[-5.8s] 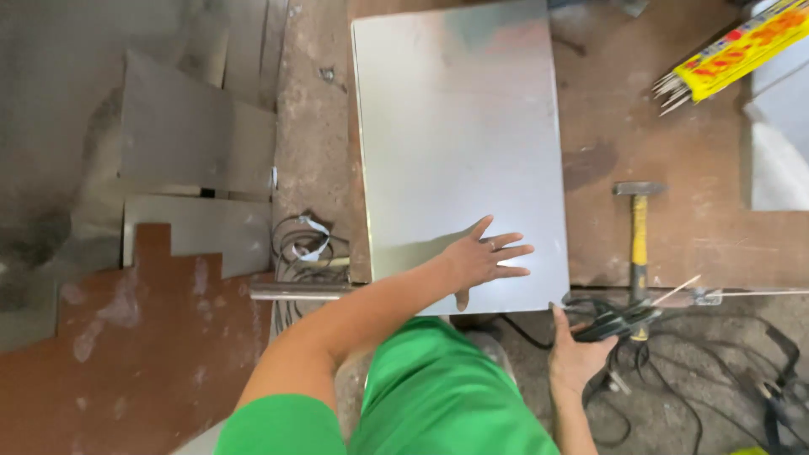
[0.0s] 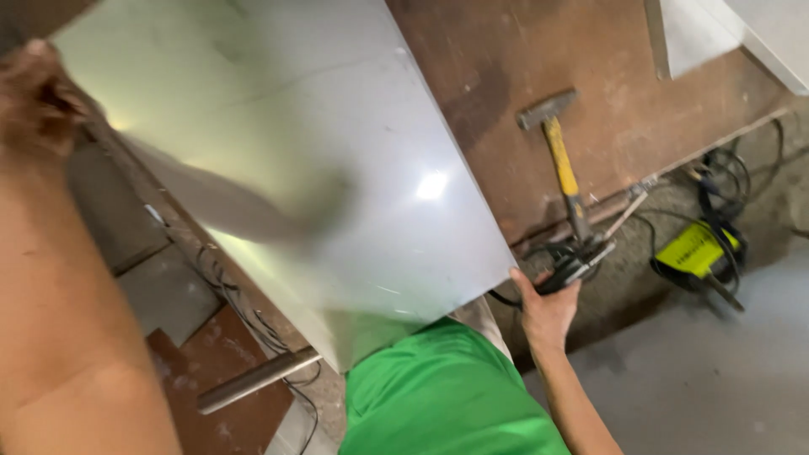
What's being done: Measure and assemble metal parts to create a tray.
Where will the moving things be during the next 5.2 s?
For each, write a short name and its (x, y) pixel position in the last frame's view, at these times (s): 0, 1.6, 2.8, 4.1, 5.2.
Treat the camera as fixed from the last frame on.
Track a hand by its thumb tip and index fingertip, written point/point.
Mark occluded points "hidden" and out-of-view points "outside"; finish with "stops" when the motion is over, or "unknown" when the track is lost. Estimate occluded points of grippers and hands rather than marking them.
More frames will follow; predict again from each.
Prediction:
shiny rectangular metal sheet: (297, 164) (348, 160) (339, 172) (364, 220) (376, 206)
black welding electrode holder with rod: (575, 267) (598, 246) (575, 253) (566, 244) (566, 339)
left hand: (40, 60)/(43, 80) (106, 76)/(75, 40) (251, 224)/(209, 191) (504, 298)/(522, 254) (470, 310)/(518, 255)
right hand: (514, 271)/(550, 275) (541, 257)/(581, 242) (517, 264)/(553, 256) (519, 267)/(551, 258) (560, 361)/(565, 352)

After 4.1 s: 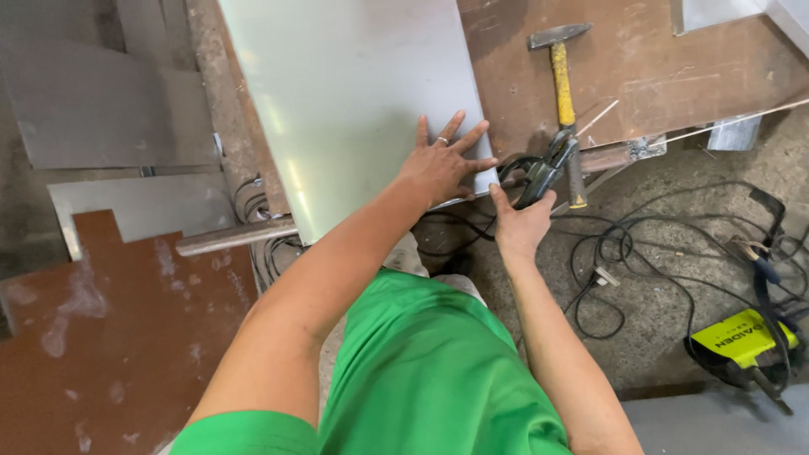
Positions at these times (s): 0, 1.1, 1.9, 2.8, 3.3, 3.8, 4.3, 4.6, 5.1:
shiny rectangular metal sheet: (358, 82) (365, 49) (364, 44) (343, 34) (359, 59) (361, 62) (328, 22) (352, 25) (379, 37)
black welding electrode holder with rod: (545, 173) (525, 276) (521, 279) (520, 163) (554, 184) (557, 191) (528, 165) stops
left hand: (468, 203)/(495, 165) (433, 209)/(493, 169) (434, 211)/(493, 171) (435, 194)/(487, 160) outside outside (459, 189)/(492, 142) (463, 196)/(495, 155) (469, 204)/(496, 161)
right hand: (493, 187)/(529, 192) (513, 294)/(522, 293) (508, 296)/(517, 297) (489, 181)/(513, 193) (513, 199)/(530, 207) (516, 203)/(535, 214) (492, 180)/(507, 192) stops

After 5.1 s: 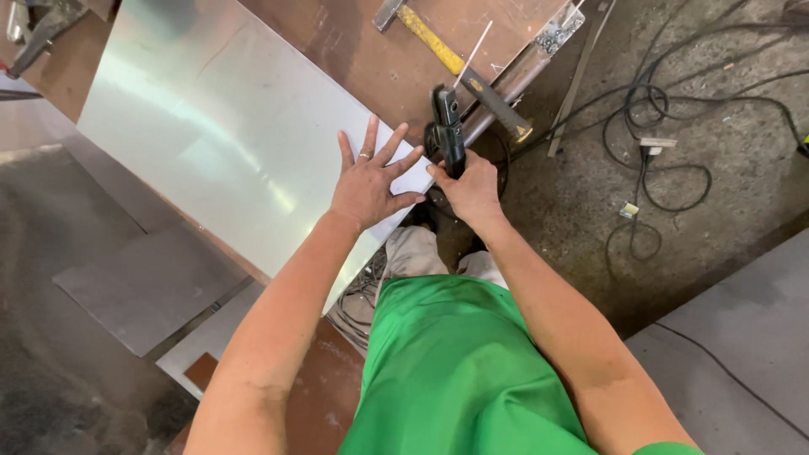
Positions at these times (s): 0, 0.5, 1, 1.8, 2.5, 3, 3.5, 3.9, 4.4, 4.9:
shiny rectangular metal sheet: (247, 133) (248, 133) (251, 134) (251, 135) (248, 132) (248, 133) (245, 133) (242, 132) (264, 145) (264, 145)
black welding electrode holder with rod: (447, 130) (448, 132) (505, 220) (482, 244) (480, 242) (489, 244) (489, 243) (496, 248) (492, 261) (500, 305)
left hand: (421, 204)/(419, 151) (421, 206)/(421, 154) (419, 187)/(422, 152) (421, 188)/(421, 153) (417, 186)/(422, 150) (420, 187)/(421, 152) (420, 190)/(421, 153) (418, 188)/(420, 152) (415, 193)/(414, 150) (347, 239)/(327, 201)
right hand: (430, 169)/(446, 166) (431, 169)/(445, 168) (505, 243)/(513, 225) (484, 267)/(493, 263) (483, 265)/(491, 264) (489, 267)/(497, 265) (490, 266)/(497, 262) (494, 269)/(501, 267) (487, 282)/(494, 288) (494, 328)/(505, 333)

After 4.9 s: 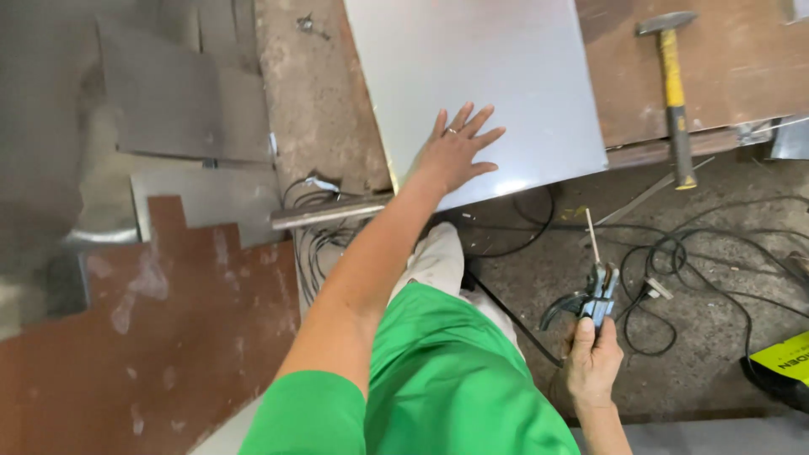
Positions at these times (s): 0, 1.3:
black welding electrode holder with rod: (598, 301) (341, 228)
left hand: (495, 167)/(500, 125) (282, 104)/(290, 86)
right hand: (584, 315)/(577, 329) (323, 239)/(326, 249)

